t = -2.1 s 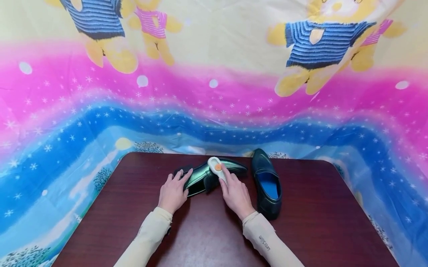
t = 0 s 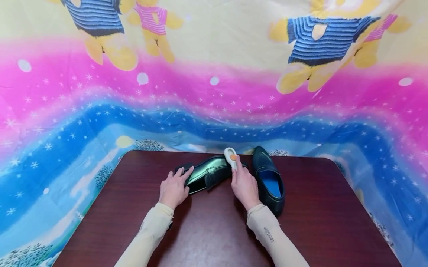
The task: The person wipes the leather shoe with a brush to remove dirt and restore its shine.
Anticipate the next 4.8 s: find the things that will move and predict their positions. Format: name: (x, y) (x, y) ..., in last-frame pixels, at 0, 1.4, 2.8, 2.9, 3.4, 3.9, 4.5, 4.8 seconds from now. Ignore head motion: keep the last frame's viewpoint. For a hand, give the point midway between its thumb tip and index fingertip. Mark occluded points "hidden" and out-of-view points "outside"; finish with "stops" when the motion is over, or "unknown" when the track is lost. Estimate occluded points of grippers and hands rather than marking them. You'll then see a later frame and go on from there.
white shoe brush: (234, 165) (218, 167) (233, 163) (238, 164) (236, 163) (233, 164) (242, 165) (226, 162)
left hand: (192, 177) (192, 171) (192, 170) (192, 170) (191, 167) stops
right hand: (236, 163) (220, 165) (234, 160) (239, 162) (239, 160) (234, 163) (244, 164) (229, 161)

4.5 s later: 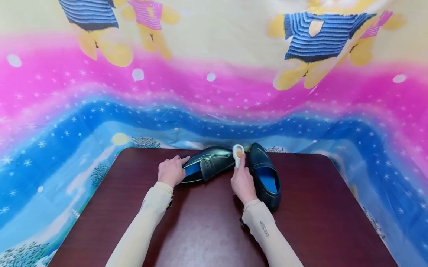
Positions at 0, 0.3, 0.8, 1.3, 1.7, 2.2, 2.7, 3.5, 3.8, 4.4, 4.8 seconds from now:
white shoe brush: (239, 162) (223, 159) (239, 163) (233, 161) (211, 157) (232, 159) (240, 162) (236, 163) (243, 167) (243, 163) (253, 150)
right hand: (241, 161) (226, 158) (241, 162) (235, 160) (213, 154) (233, 157) (241, 160) (238, 162) (245, 164) (247, 160) (255, 147)

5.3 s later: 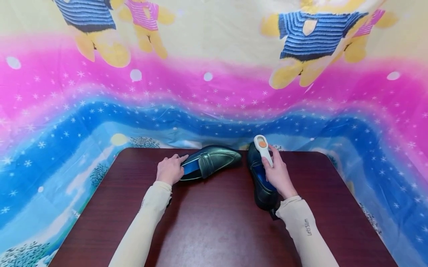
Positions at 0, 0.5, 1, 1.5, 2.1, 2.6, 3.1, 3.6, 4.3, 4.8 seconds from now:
dark green leather loafer: (204, 163) (204, 164) (204, 164) (204, 164) (204, 164) (204, 164) (204, 164) (205, 166) (207, 174) (210, 172)
white shoe brush: (265, 154) (283, 154) (299, 158) (307, 165) (311, 170) (311, 171) stops
left hand: (186, 161) (187, 161) (187, 162) (187, 161) (187, 162) (187, 162) (187, 163) (187, 165) (196, 177) (200, 175)
right hand: (268, 150) (285, 154) (304, 158) (312, 166) (316, 173) (316, 177) (317, 177) (296, 151) (218, 181) (206, 195)

